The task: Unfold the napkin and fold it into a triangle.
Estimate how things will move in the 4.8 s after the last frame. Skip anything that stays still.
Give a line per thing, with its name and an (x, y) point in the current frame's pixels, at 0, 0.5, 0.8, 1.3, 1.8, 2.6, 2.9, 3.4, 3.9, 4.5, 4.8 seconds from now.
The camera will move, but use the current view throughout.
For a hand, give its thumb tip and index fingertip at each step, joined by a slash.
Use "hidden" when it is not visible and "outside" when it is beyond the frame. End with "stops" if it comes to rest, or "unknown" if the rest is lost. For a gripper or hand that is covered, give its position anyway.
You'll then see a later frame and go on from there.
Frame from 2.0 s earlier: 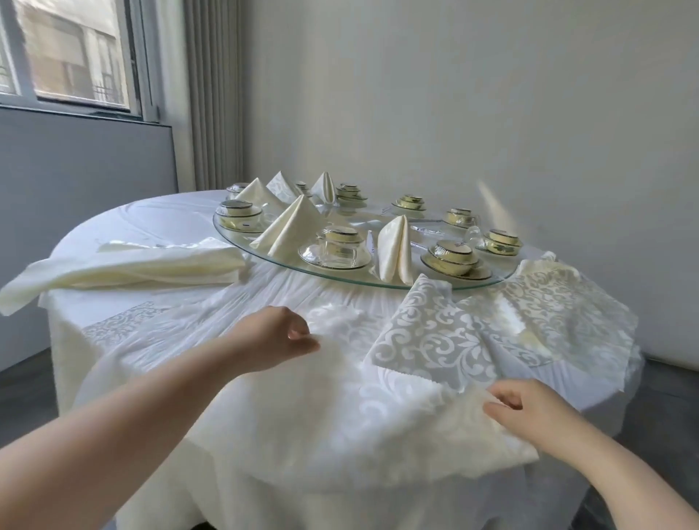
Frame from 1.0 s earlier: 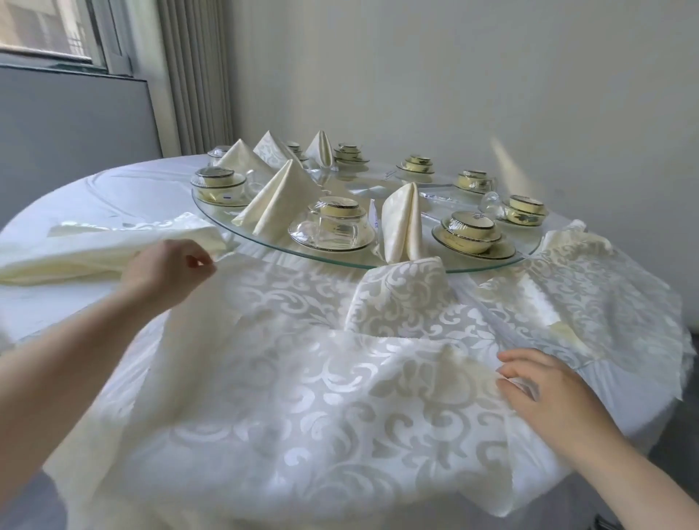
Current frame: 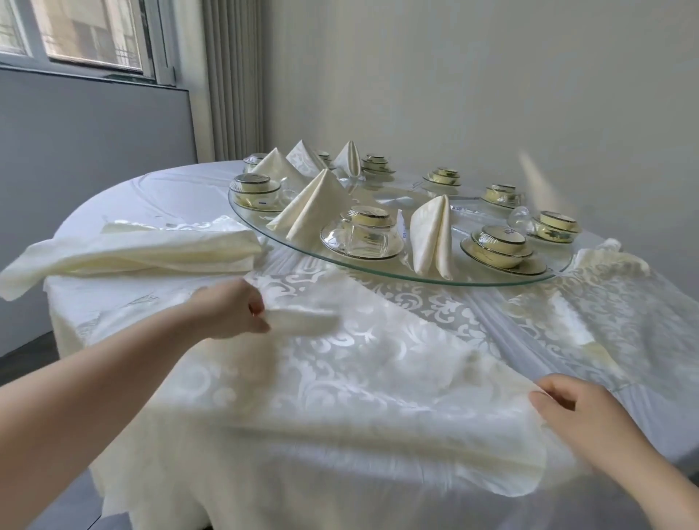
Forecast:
cream patterned cloth napkin: (333, 377) (343, 336) (346, 346) (336, 347) (361, 341) (373, 352) (378, 368) (363, 387) (357, 400) (361, 374) (345, 382)
left hand: (270, 319)/(260, 314) (389, 408)/(386, 376) (382, 422)/(381, 424) (369, 394)/(360, 395) (349, 388)/(351, 390) (376, 399)/(399, 406) (411, 426)/(391, 446) (378, 503)/(381, 443) (264, 347)/(263, 328) (280, 318)/(264, 318) (258, 334)/(239, 334)
right hand: (528, 396)/(529, 414) (513, 352)/(543, 346) (458, 439)/(532, 475) (566, 473)/(588, 478) (673, 398)/(643, 380) outside/(683, 434) (687, 427)/(638, 408) (476, 370)/(484, 371) (470, 343)/(477, 359) (467, 319)/(466, 327) (457, 317)/(465, 322)

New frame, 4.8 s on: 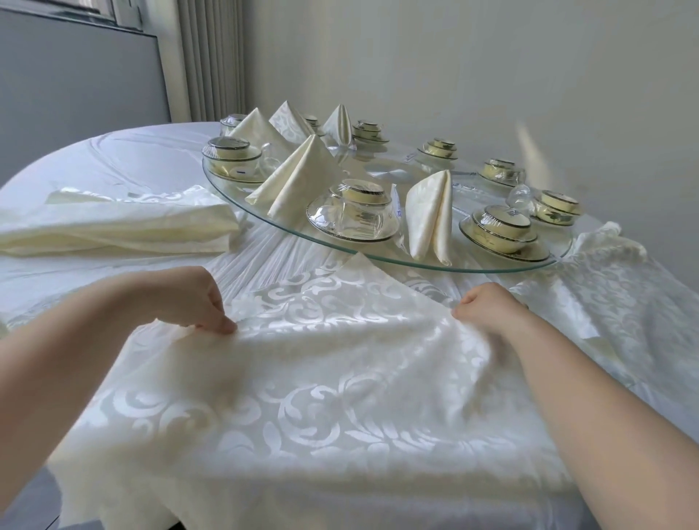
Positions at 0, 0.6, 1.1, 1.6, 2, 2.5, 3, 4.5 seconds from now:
cream patterned cloth napkin: (333, 382) (322, 386) (354, 358) (344, 357) (374, 366) (368, 365) (348, 362) (346, 381)
left hand: (234, 329)/(211, 331) (218, 351)/(192, 342) (268, 282)/(254, 288) (341, 384)/(331, 363) (339, 398)/(348, 323) (342, 401)/(350, 327) (336, 401)/(340, 322) outside
right hand: (457, 308)/(467, 315) (435, 301)/(441, 309) (463, 296)/(466, 307) (455, 286)/(451, 271) (420, 377)/(407, 345) (637, 404)/(626, 365) (370, 377)/(361, 332) (384, 449)/(376, 463)

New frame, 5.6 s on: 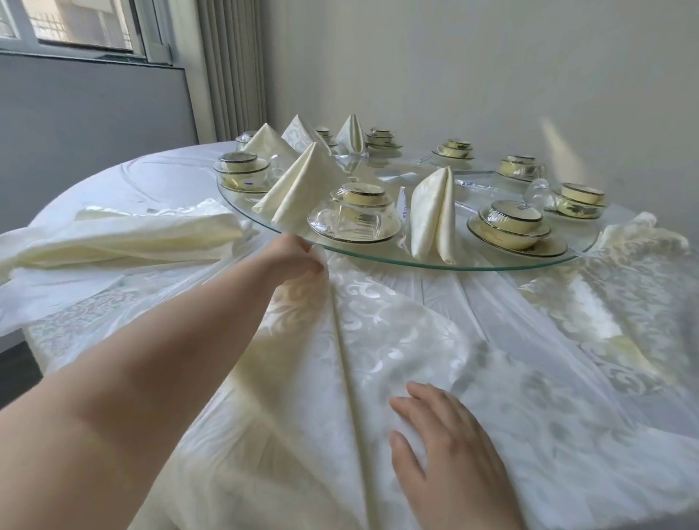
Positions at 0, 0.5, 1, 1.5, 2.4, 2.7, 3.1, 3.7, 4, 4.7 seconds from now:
cream patterned cloth napkin: (366, 382) (382, 390) (385, 384) (384, 375) (395, 390) (399, 398) (336, 426) (317, 362) (319, 358) (308, 354)
left hand: (317, 270)/(307, 266) (345, 255)/(329, 239) (369, 434)/(351, 432) (385, 516)/(388, 377) outside/(386, 517) (394, 520)/(386, 522) (246, 517)/(257, 500) (268, 374)/(299, 325) (233, 407)/(301, 322) (293, 412)/(295, 388)
right hand: (390, 431)/(383, 410) (398, 426)/(391, 400) (407, 414)/(390, 390) (370, 443)/(361, 407) (367, 516)/(391, 473) (491, 525)/(463, 480) outside (381, 284)/(382, 278) (376, 281)/(376, 280) (332, 327)/(327, 306)

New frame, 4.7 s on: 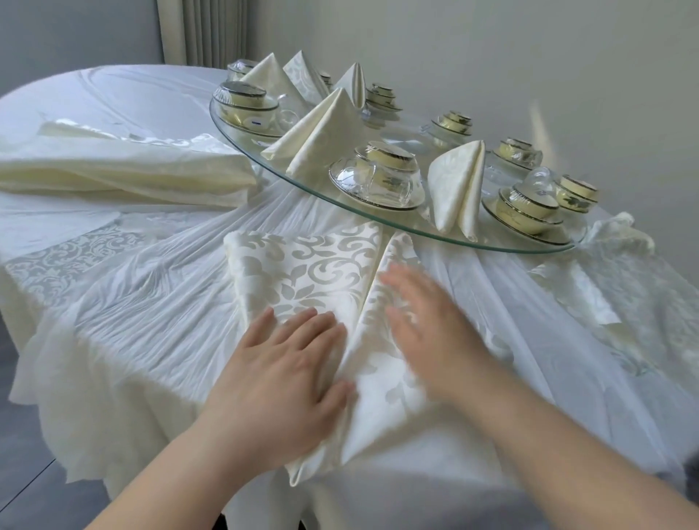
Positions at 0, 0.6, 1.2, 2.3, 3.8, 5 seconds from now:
cream patterned cloth napkin: (355, 322) (362, 329) (354, 329) (355, 338) (427, 398) (392, 367)
left hand: (349, 382)/(333, 355) (389, 421)/(361, 300) (373, 408)/(350, 291) (306, 447)/(333, 385) (424, 209)/(452, 234) (278, 306)/(284, 291)
right hand: (386, 296)/(372, 273) (443, 305)/(433, 278) (352, 319)/(332, 286) (383, 311)/(378, 315) (495, 262)/(506, 269) (505, 345)/(497, 328)

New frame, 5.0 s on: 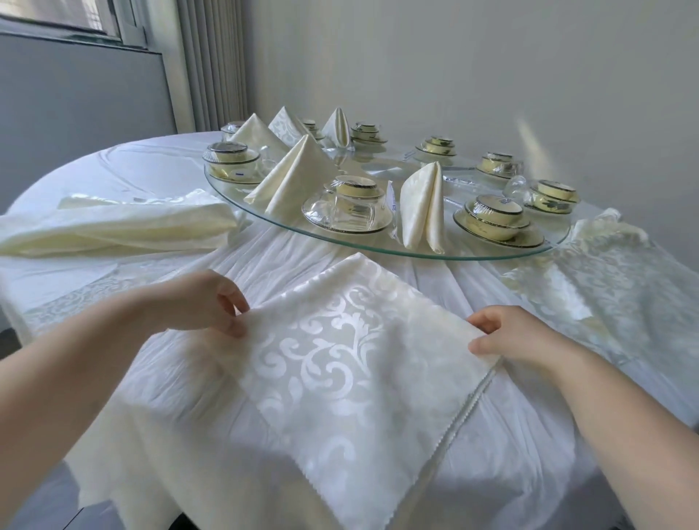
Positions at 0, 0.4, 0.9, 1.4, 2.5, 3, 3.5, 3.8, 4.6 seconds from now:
cream patterned cloth napkin: (355, 377) (361, 357) (354, 398) (349, 401) (367, 399) (339, 408) (351, 398) (348, 395) (353, 413)
left hand: (247, 330)/(250, 316) (240, 329)/(231, 328) (222, 341)/(227, 322) (224, 315)/(254, 325) (401, 434)/(366, 325) (284, 350)/(298, 331) (203, 341)/(220, 329) (196, 343)/(202, 353) (320, 394)/(326, 320)
right hand: (466, 348)/(455, 332) (474, 342)/(469, 339) (499, 368)/(487, 372) (476, 376)/(475, 386) (448, 338)/(446, 308) (332, 346)/(327, 315) (364, 488)/(330, 454) (374, 493)/(335, 465) (366, 394)/(333, 368)

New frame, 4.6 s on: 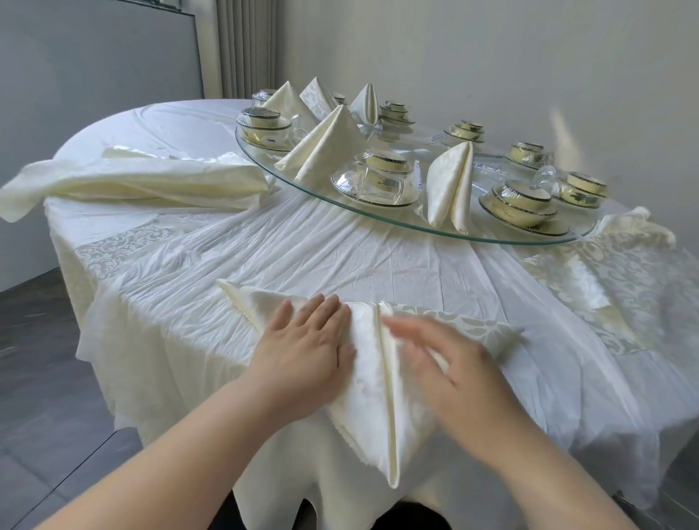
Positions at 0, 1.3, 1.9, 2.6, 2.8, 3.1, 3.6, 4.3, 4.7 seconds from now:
cream patterned cloth napkin: (377, 361) (377, 361) (392, 173) (350, 312) (340, 306) (339, 303) (325, 301) (324, 309) (330, 307)
left hand: (350, 339)/(352, 281) (293, 306)/(296, 300) (291, 114)/(278, 114) (261, 350)/(299, 314) (269, 307)/(291, 314) (286, 303)/(292, 315) (194, 314)/(194, 296) (208, 298)/(192, 296) (259, 286)/(221, 243)
right hand: (393, 341)/(364, 317) (436, 334)/(429, 315) (498, 164)/(491, 166) (401, 326)/(394, 315) (361, 303)/(346, 269) (338, 300)/(326, 274) (351, 307)/(327, 283) (343, 307)/(320, 280) (336, 300)/(328, 270)

